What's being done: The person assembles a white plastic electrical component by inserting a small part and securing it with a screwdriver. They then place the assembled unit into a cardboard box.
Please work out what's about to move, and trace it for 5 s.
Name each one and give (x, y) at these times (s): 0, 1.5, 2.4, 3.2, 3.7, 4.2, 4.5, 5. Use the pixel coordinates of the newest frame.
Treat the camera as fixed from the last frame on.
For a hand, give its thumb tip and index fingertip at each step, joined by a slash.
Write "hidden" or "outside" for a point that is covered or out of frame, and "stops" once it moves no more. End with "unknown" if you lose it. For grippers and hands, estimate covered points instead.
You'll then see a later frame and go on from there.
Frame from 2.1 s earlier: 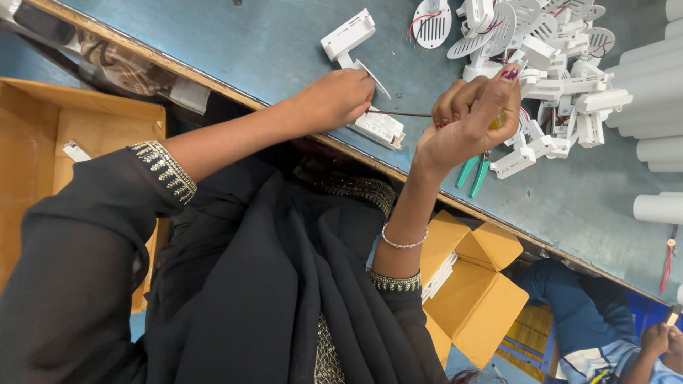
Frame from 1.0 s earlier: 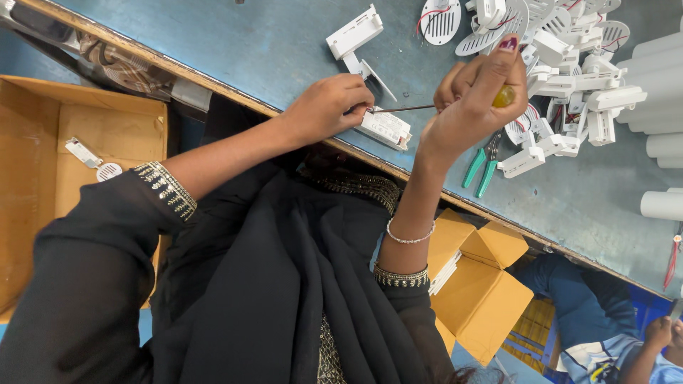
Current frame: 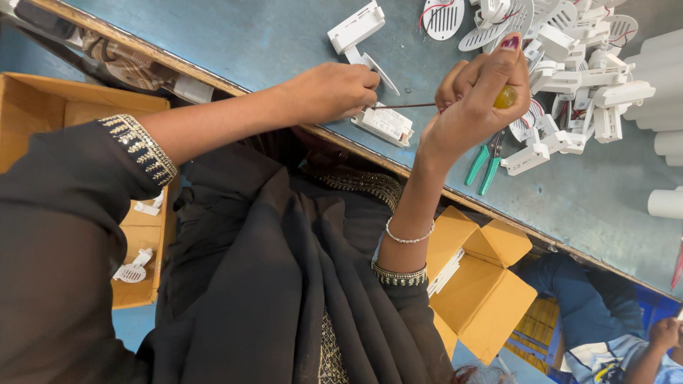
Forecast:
yellow-handled screwdriver: (441, 103) (485, 124) (435, 77) stops
white rectangular driver box: (384, 125) (383, 127) (381, 121) (385, 116) (392, 107) (391, 111) (389, 129) (392, 128)
white track adapter with round vented plate: (360, 42) (360, 42) (356, 42) (357, 48) (341, 59) (340, 58) (351, 65) (350, 71)
small grey plastic terminal cover: hidden (442, 140) (444, 138) hidden hidden (410, 107) (412, 121) (415, 123)
left hand: (361, 108)/(360, 104) (364, 108)/(364, 104) (356, 96)/(363, 82) (354, 115)/(360, 92) (369, 122)/(360, 99) (365, 119)/(359, 96) (364, 129)/(359, 107) (372, 110)/(371, 102)
right hand: (515, 52)/(479, 82) (566, 111)/(549, 101) (437, 131)/(442, 116) (391, 129)/(390, 114) (397, 109)/(399, 94) (404, 105)/(405, 96) (409, 115)/(408, 112) (411, 113)/(413, 111)

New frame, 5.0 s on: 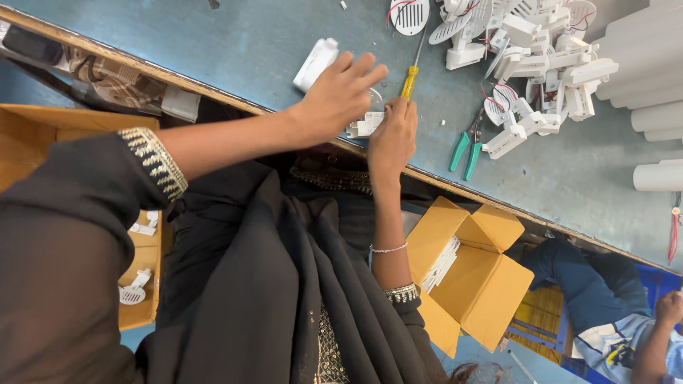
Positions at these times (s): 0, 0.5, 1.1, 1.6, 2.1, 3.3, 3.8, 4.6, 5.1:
white rectangular driver box: (371, 125) (368, 128) (349, 138) (350, 134) (352, 131) (349, 129) (351, 131) (366, 128) (368, 129)
white track adapter with round vented plate: (324, 73) (317, 88) (312, 83) (311, 82) (313, 81) (315, 84) (314, 84) (323, 79) (329, 84)
small grey plastic terminal cover: (393, 118) (396, 119) (354, 133) (354, 128) (354, 125) (352, 122) (352, 125) hidden hidden
left hand: (350, 108)/(348, 101) (343, 134)/(335, 116) (347, 119)/(332, 120) (348, 114)/(330, 119) (349, 115)/(333, 118) (329, 131)/(336, 116) (329, 132)/(336, 117) (349, 128)/(348, 111) (352, 129)/(346, 118)
right hand: (387, 108)/(390, 106) (392, 119)/(400, 112) (355, 139)/(353, 122) (347, 141)/(350, 122) (351, 134)/(354, 115) (355, 129)/(357, 119) (355, 127)/(357, 120) (351, 140)/(355, 113) (361, 135)/(362, 112)

